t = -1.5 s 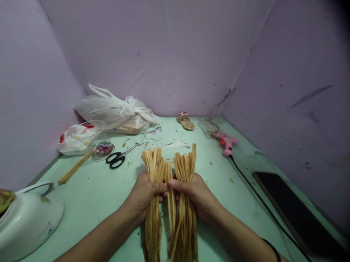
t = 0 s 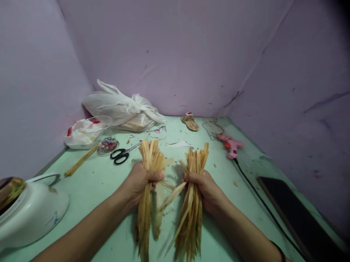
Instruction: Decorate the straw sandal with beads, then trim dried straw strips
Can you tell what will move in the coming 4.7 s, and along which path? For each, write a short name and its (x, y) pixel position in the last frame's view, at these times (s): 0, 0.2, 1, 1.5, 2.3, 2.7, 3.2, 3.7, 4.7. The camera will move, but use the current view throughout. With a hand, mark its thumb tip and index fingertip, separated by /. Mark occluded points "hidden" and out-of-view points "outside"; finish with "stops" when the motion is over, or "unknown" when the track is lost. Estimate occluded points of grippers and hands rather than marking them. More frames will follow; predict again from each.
bundle of dried straw strips: (148, 191) (136, 183) (155, 195) (151, 195) (162, 193) (162, 195) (159, 198) stops
bundle of dried straw strips: (192, 198) (215, 194) (187, 198) (191, 198) (191, 195) (192, 196) (192, 198) stops
left hand: (166, 177)/(159, 172) (155, 166)/(146, 162) (177, 189)/(173, 183) (169, 182)/(165, 179) (176, 178)/(177, 179) (178, 183)/(181, 176) (176, 184)/(177, 175) (178, 188)/(181, 175) (178, 188)/(178, 172)
right hand: (184, 180)/(186, 177) (205, 168)/(201, 161) (174, 186)/(169, 184) (177, 183)/(174, 175) (177, 179)/(178, 182) (179, 179)/(187, 186) (177, 180)/(177, 177) (175, 186)/(173, 178) (177, 189)/(172, 176)

